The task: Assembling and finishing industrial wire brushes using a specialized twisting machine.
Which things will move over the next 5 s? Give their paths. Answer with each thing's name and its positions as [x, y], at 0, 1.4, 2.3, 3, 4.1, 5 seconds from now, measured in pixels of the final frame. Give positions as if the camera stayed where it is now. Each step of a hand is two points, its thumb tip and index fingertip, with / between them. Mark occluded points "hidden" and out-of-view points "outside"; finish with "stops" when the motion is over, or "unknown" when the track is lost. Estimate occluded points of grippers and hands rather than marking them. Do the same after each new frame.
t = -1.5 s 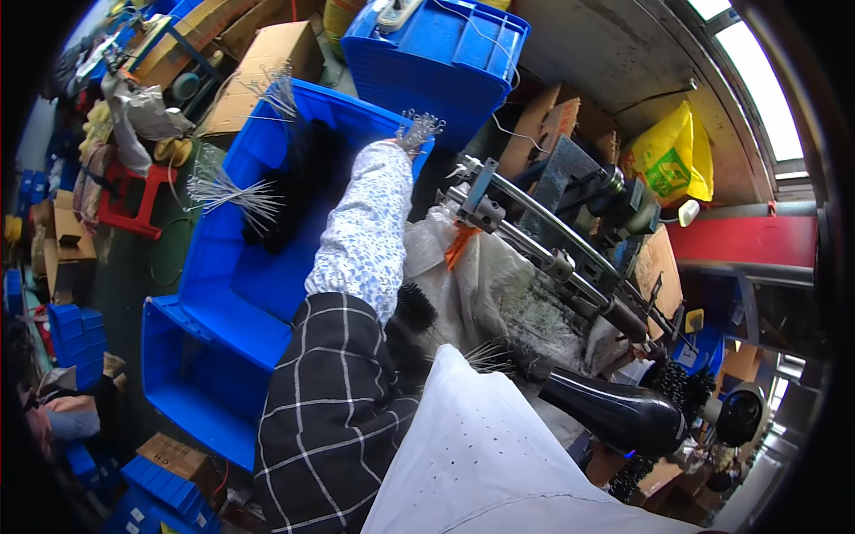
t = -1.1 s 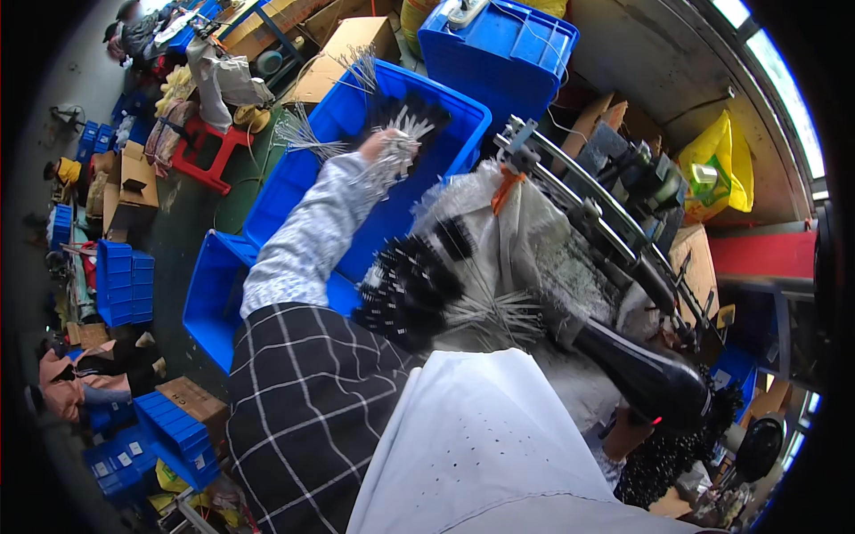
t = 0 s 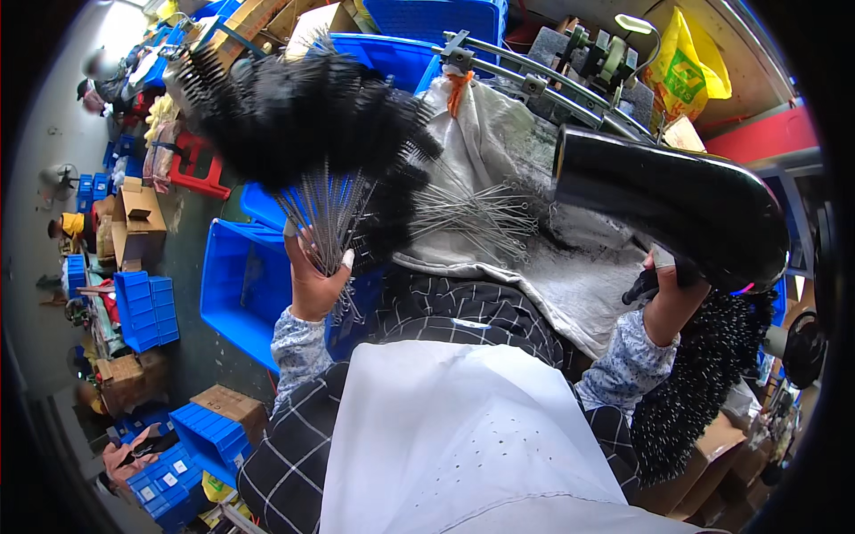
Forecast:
black hair dryer: [675, 207] [674, 196] [703, 186] [677, 204] [703, 204] [739, 220]
bundle of black wire brushes: [307, 150] [329, 194] [281, 190] [275, 189] [298, 146] [418, 156]
left hand: [348, 258]/[287, 217] [266, 221]/[218, 211] [310, 302]/[336, 291] [305, 306]/[352, 299] [326, 255]/[353, 245] [457, 166]/[463, 163]
right hand: [666, 249]/[684, 229] [664, 238]/[680, 218] [672, 236]/[679, 226] [667, 250]/[681, 228] [672, 257]/[691, 246] [718, 220]/[729, 237]

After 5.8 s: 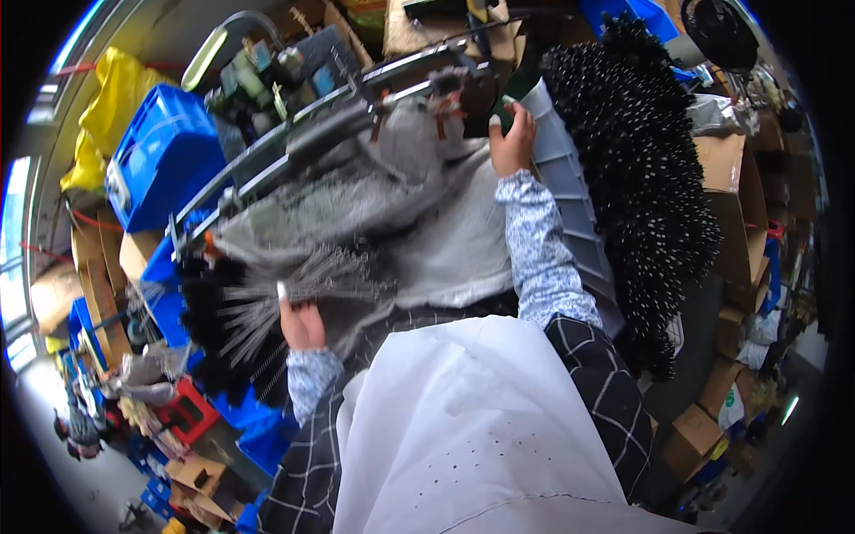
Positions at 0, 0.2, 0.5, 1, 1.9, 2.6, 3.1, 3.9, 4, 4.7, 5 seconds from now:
bundle of black wire brushes: [261, 315] [260, 315] [247, 350] [227, 321] [282, 371] [272, 355] [282, 317] stops
black wire-stem brush: hidden hidden hidden hidden hidden [264, 284] [228, 175] [348, 65] [348, 63] [347, 44] [333, 54]
black wire-stem brush: hidden hidden hidden hidden hidden hidden hidden hidden hidden [235, 332] [188, 368]
left hand: [278, 291]/[290, 279] [290, 303]/[297, 291] [345, 395]/[315, 365] [310, 356]/[309, 332] [199, 403]/[197, 385] [194, 303]/[204, 286] [206, 339]/[201, 325] [238, 339]/[233, 338] [240, 341]/[233, 342] [188, 352]/[187, 349] [132, 410]/[127, 396]
right hand: [491, 121]/[506, 104] [422, 247]/[418, 227] [366, 298]/[347, 268] [312, 284]/[289, 262] [338, 318]/[303, 300] [283, 292]/[276, 281] [254, 217]/[239, 206] [330, 72]/[319, 63] [329, 72]/[318, 62] [339, 67]/[338, 34] [344, 71]/[342, 48]

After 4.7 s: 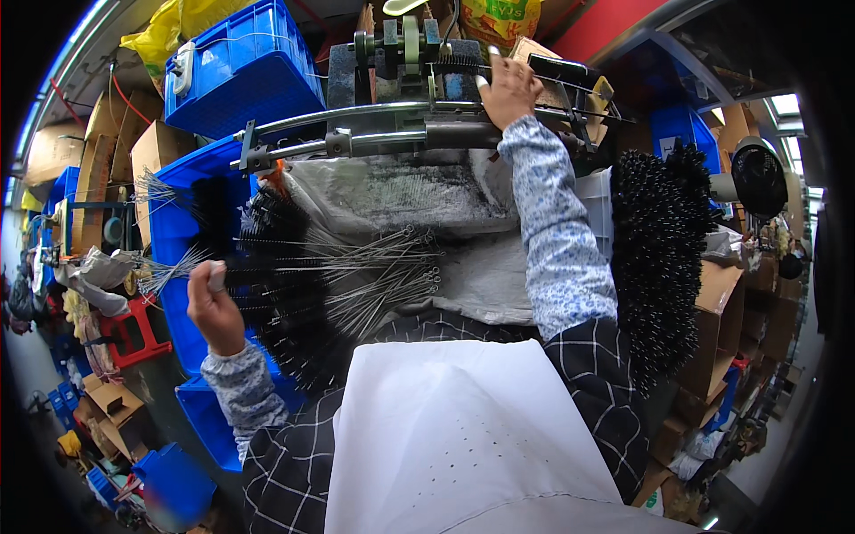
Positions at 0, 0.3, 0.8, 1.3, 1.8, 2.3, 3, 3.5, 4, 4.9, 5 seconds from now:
black wire-stem brush: [497, 65] [479, 65] [439, 62] [450, 66] [493, 59] hidden hidden hidden hidden hidden hidden
black wire-stem brush: [283, 270] [212, 286] [235, 297] [261, 277] [297, 233] [394, 216] [490, 81] [490, 68] [490, 68] [422, 62] [420, 62]
black wire-stem brush: hidden hidden hidden hidden hidden hidden [282, 236] [252, 213] [217, 245] [225, 247] [229, 245]
left hand: [216, 268]/[215, 265] [116, 307]/[115, 286] [137, 308]/[144, 292] [170, 276]/[177, 267] [214, 198]/[225, 200] [337, 201]/[336, 209] [222, 229]/[225, 231] [188, 206]/[190, 196] [129, 256]/[132, 239] [135, 259]/[134, 243] [137, 256]/[135, 238]
right hand: [480, 80]/[493, 52] [481, 85]/[488, 65] [450, 83]/[455, 65] [456, 84]/[457, 67] [514, 66]/[516, 60] [403, 211]/[393, 207] [476, 78]/[469, 64] [476, 73]/[459, 59] [487, 86]/[504, 61] [435, 81]/[437, 66] [433, 81]/[435, 67]

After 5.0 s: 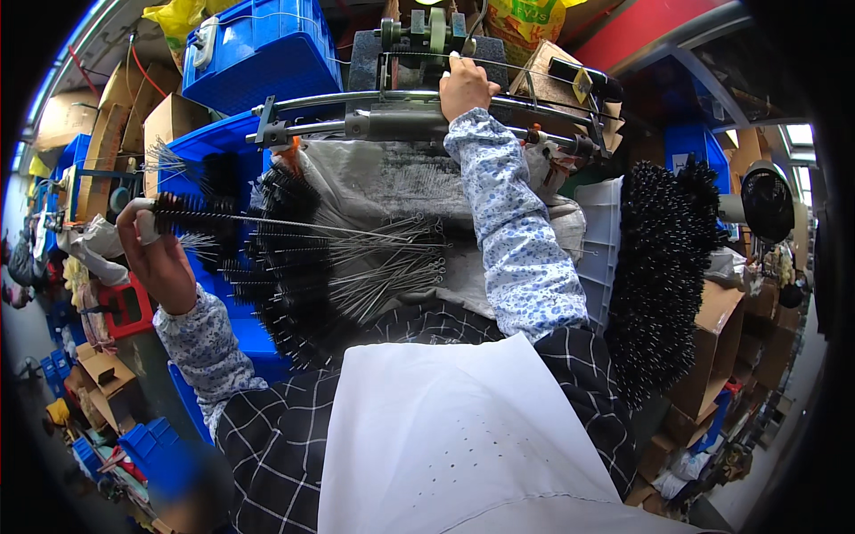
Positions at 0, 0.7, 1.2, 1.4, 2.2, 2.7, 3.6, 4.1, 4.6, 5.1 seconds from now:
black wire-stem brush: [441, 55] [518, 61] hidden hidden hidden hidden hidden hidden hidden hidden
black wire-stem brush: [238, 218] [297, 189] [406, 194] [516, 96] [508, 67] [497, 62] [475, 61] [525, 69] hidden hidden
black wire-stem brush: hidden hidden hidden hidden [256, 215] [192, 206] [239, 228] [370, 209] [476, 123] [502, 78]
left hand: [143, 221]/[143, 204] [199, 163]/[207, 151] [344, 177]/[351, 170] [267, 210]/[260, 201] [171, 197]/[175, 191] [97, 194]/[108, 185] [138, 202]/[151, 201] [296, 158]/[300, 169] [306, 205]/[299, 197] [267, 240]/[261, 238]
right hand: [452, 75]/[456, 61] [537, 67]/[541, 60] [422, 199]/[409, 189] [488, 94]/[489, 81] [499, 72]/[485, 56] [500, 82]/[508, 64] [482, 79]/[486, 64] [540, 79]/[538, 73] [460, 114]/[461, 110] [489, 75]/[483, 60]

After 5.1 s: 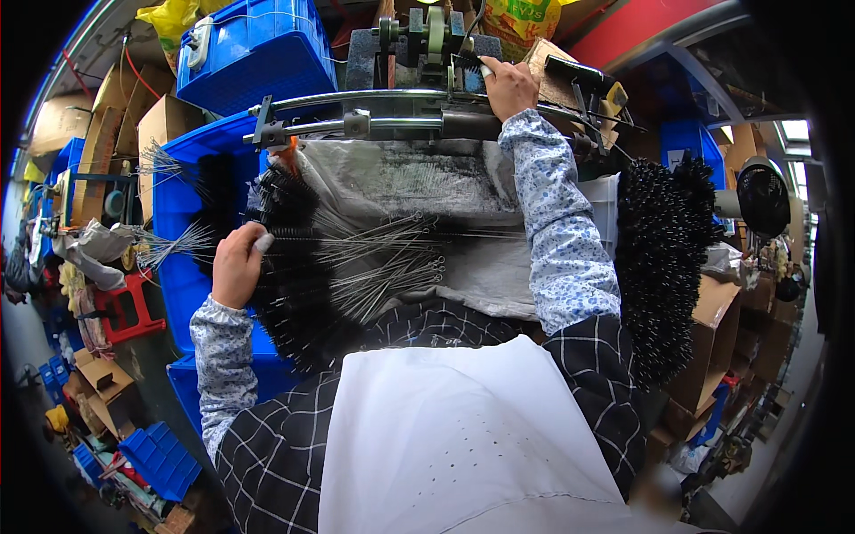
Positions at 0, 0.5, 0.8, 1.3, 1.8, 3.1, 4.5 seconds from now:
black wire-stem brush: [502, 77] [511, 62] [500, 62] [456, 56] [470, 57] hidden hidden
black wire-stem brush: [314, 238] [241, 211] [253, 211] [234, 226] [248, 222] [423, 185] [505, 65]
left hand: [268, 239]/[262, 237] [141, 213]/[145, 196] [152, 211]/[154, 189] [136, 232]/[135, 216] [151, 223]/[151, 204] [342, 159]/[350, 157] [110, 265]/[105, 249]
right hand: [490, 74]/[483, 60] [496, 71]/[487, 50] [502, 81]/[509, 64] [466, 76]/[471, 61] [477, 78]/[482, 61] [458, 190]/[443, 178] [501, 71]/[481, 53]

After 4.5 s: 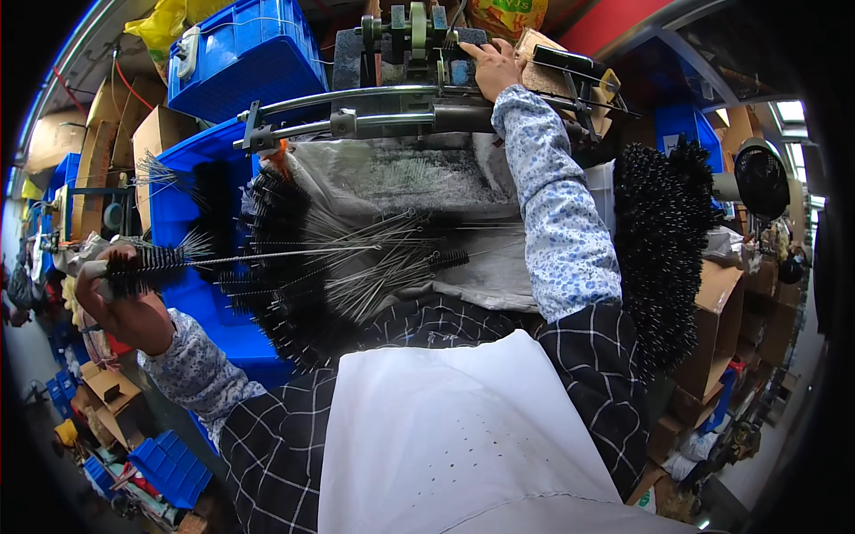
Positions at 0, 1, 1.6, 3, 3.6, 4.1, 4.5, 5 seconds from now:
black wire-stem brush: [489, 56] [445, 50] [491, 55] hidden hidden hidden hidden hidden
black wire-stem brush: [190, 264] [192, 261] [236, 219] [490, 70] [491, 56] [460, 52] [419, 48] [500, 50]
black wire-stem brush: hidden hidden hidden hidden [204, 294] [201, 295] [232, 281] [286, 236]
left hand: [106, 277]/[100, 261] [107, 280]/[99, 266] [151, 233]/[147, 218] [278, 306]/[266, 300] [113, 323]/[115, 305] [116, 316]/[115, 301] [137, 298]/[137, 284] [195, 230]/[198, 219]
right hand: [485, 62]/[464, 45] [458, 69]/[461, 52] [487, 67]/[491, 53] [474, 67]/[471, 56] [495, 72]/[505, 51] [471, 70]/[474, 51] [433, 68]/[437, 52] [515, 54]/[517, 47]

